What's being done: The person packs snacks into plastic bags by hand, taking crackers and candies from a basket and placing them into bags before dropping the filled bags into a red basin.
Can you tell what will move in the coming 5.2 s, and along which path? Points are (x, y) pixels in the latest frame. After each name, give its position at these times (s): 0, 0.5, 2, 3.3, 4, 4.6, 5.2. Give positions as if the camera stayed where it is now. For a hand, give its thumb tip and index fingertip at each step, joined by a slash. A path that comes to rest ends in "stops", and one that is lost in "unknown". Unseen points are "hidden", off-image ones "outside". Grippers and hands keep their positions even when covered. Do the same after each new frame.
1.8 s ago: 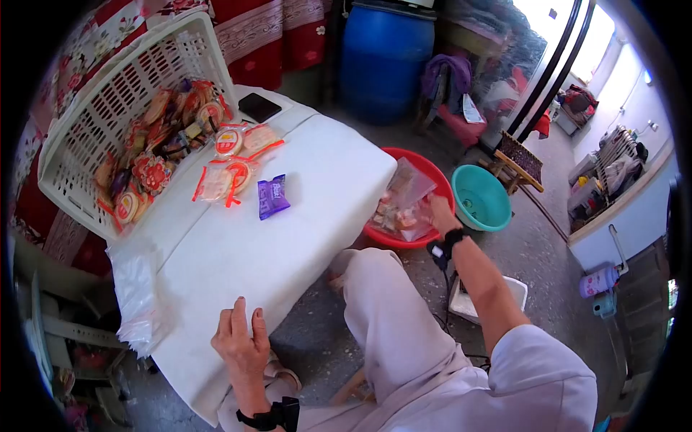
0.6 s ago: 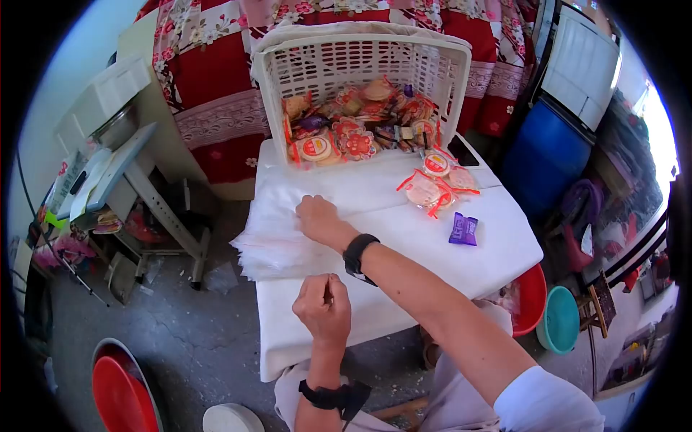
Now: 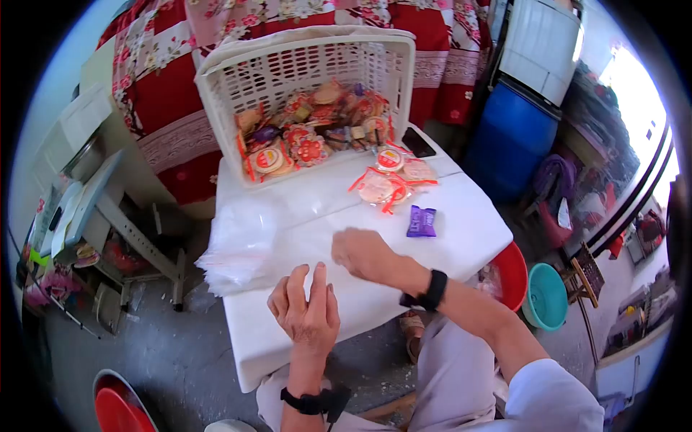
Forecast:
clear plastic zip bag: (308, 235) (341, 250) (343, 263) (352, 260) stops
round cracker in red-edged wrapper: (374, 188) (374, 188) (371, 186) (385, 293) (338, 254) stops
round cracker in red-edged wrapper: (397, 190) (397, 190) (397, 190) (397, 190) (397, 190) (389, 194) (423, 248)
left hand: (325, 285)/(319, 268) (353, 293)/(351, 293) (368, 293)/(364, 288) (376, 294)/(376, 279) (377, 299)/(379, 278) (373, 299)/(370, 291) (371, 294)/(370, 291)
right hand: (340, 255)/(341, 257) (374, 264)/(370, 256) (373, 198)/(379, 175) (400, 287)/(397, 289) (413, 250)/(362, 264) (390, 188)/(402, 180) (444, 250)/(446, 261)

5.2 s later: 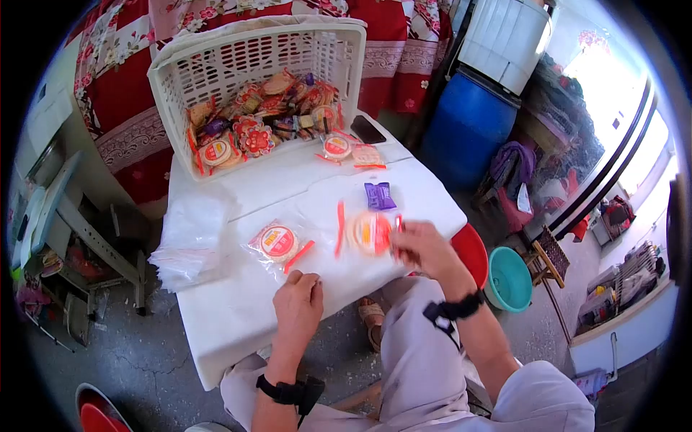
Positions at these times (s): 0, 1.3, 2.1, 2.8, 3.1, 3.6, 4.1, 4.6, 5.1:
clear plastic zip bag: (294, 248) (306, 259) (362, 286) (466, 242) hidden hidden hidden hidden hidden
clear plastic zip bag: hidden hidden hidden hidden hidden (186, 233) (244, 229) (272, 237) (270, 239)
round cracker in red-edged wrapper: (278, 242) (278, 242) (336, 281) hidden hidden hidden hidden hidden hidden
round cracker in red-edged wrapper: (368, 232) (310, 259) (368, 285) hidden hidden hidden hidden hidden hidden
left hand: (317, 281)/(316, 278) (340, 304)/(333, 282) (387, 332)/(391, 316) (335, 286)/(331, 276) (298, 275)/(298, 274) (224, 278)/(226, 278) (267, 270)/(259, 259) (308, 277)/(307, 278) (304, 275)/(303, 276)
right hand: (390, 233)/(393, 244) (370, 250)/(370, 248) (400, 290)/(386, 288) (485, 255)/(480, 257) (374, 223)/(366, 221) (202, 242)/(205, 238) (284, 253)/(282, 253) (323, 265)/(319, 263) (316, 255)/(313, 253)

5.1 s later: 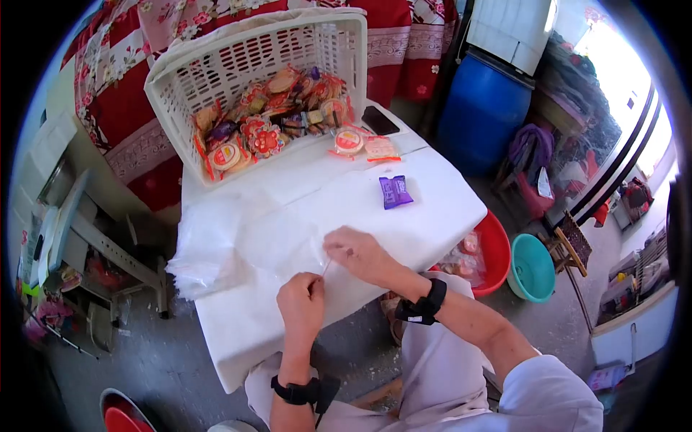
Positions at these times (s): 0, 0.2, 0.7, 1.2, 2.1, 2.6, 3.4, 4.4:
clear plastic zip bag: (283, 243) (287, 242) (294, 242) (300, 243) (315, 251) (312, 252) (319, 259) (339, 270)
round cracker in red-edged wrapper: (348, 140) (348, 140) (348, 140) (348, 140) (345, 139) (348, 152) (377, 269) (336, 270)
left hand: (319, 278)/(318, 279) (317, 279)/(315, 280) (296, 268)/(294, 269) (321, 269)/(321, 263) (353, 282)/(346, 268) (348, 288)/(347, 272) (360, 292)/(362, 280) (386, 304)/(391, 293)
right hand: (330, 257)/(328, 254) (346, 251)/(349, 254) (346, 276)/(350, 271) (339, 302)/(337, 286) (348, 151)/(359, 129) (361, 154)/(373, 161) (388, 274)/(388, 283) (414, 265)/(375, 274)

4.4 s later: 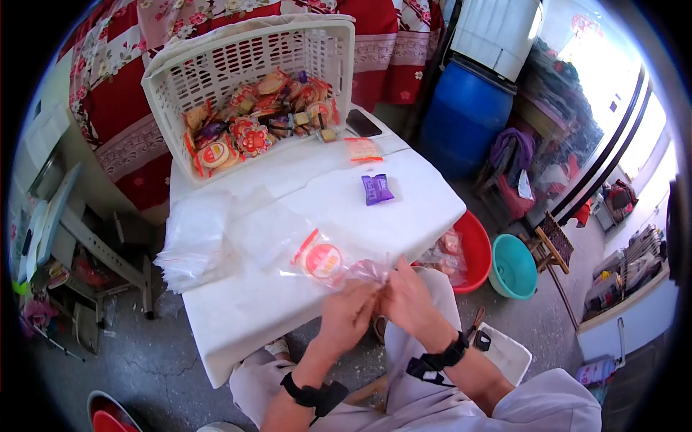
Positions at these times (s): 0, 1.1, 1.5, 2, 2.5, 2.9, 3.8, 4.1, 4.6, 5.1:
clear plastic zip bag: (324, 259) (320, 238) (318, 238) (316, 236) (316, 239) (313, 236) (320, 237) (322, 240) (337, 261) (488, 259)
round cracker in red-edged wrapper: (321, 259) (299, 225) (299, 225) (299, 225) (299, 225) (299, 225) (299, 225) (299, 225) (312, 250) (470, 245)
round cracker in red-edged wrapper: (363, 150) (363, 150) (357, 145) (383, 147) (373, 278) (362, 259) (322, 236) (324, 242) (342, 261) (493, 256)
left hand: (369, 292)/(374, 280) (346, 280)/(344, 263) (347, 281)/(346, 273) (343, 273)/(343, 268) (336, 268)/(335, 262) (340, 275)/(339, 260) (341, 279)/(344, 264) (347, 291)/(347, 277) (362, 303)/(365, 290) (367, 300)/(366, 286)
right hand: (395, 254)/(358, 264) (384, 207)/(386, 214) (347, 164)/(357, 142) (395, 146)/(402, 161) (390, 277)/(390, 282) (379, 257)/(374, 267) (349, 252)/(345, 260) (378, 241)/(375, 234) (389, 274)/(378, 278) (512, 261)/(502, 252)

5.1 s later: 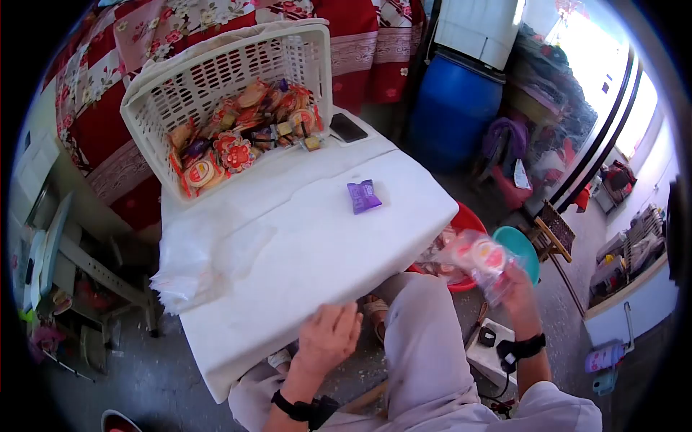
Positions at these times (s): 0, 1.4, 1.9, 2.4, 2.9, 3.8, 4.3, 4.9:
clear plastic zip bag: (483, 259) (434, 252) hidden hidden hidden hidden hidden hidden
clear plastic zip bag: hidden (267, 250) (266, 249) (273, 245) (267, 246) (285, 258) (282, 256) (274, 259)
purple candy packet: (363, 197) (363, 197) (363, 197) (362, 197) (345, 257) (294, 258) (275, 252) (261, 257)
left hand: (355, 314)/(353, 301) (264, 279)/(262, 278) (289, 287)/(289, 281) (294, 288)/(294, 288) (288, 280)/(287, 283) (307, 291)/(306, 271) (299, 296)/(297, 271) (289, 294)/(282, 272)
right hand: (508, 260)/(499, 251) (300, 258)/(306, 249) (311, 245)/(306, 236) (356, 196)/(377, 187) (343, 256)/(349, 253) (323, 279)/(311, 272) (301, 287)/(286, 280) (287, 291)/(281, 290)

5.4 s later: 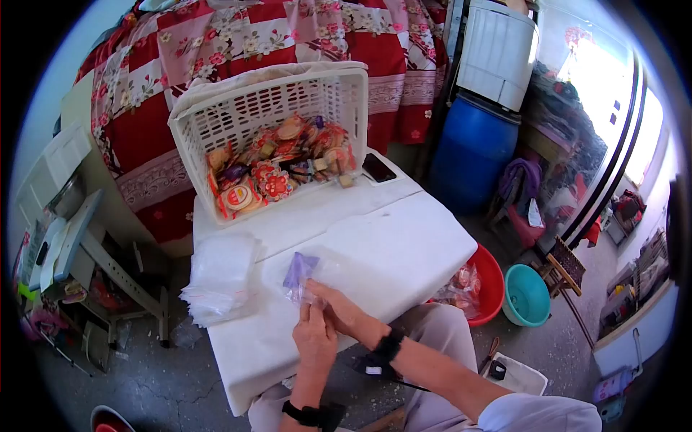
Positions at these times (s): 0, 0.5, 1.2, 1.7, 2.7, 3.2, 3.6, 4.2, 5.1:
purple candy packet: hidden (293, 165) (291, 167) (319, 188) (343, 284) (329, 290) (320, 295) (325, 284) (307, 280)
left hand: (323, 311)/(321, 296) (336, 319)/(332, 306) (339, 321)/(333, 304) (340, 317)/(332, 305) (341, 305)/(340, 292) (336, 309)/(334, 298) (334, 311)/(332, 300) (322, 322)/(319, 313) (316, 320)/(310, 299)
right hand: (311, 279)/(303, 289) (320, 200)/(324, 206) (306, 166)/(310, 161) (330, 202)/(332, 186) (349, 295)/(352, 298) (345, 297)/(342, 303) (335, 304)/(332, 305) (330, 307)/(318, 306) (328, 310)/(321, 302)

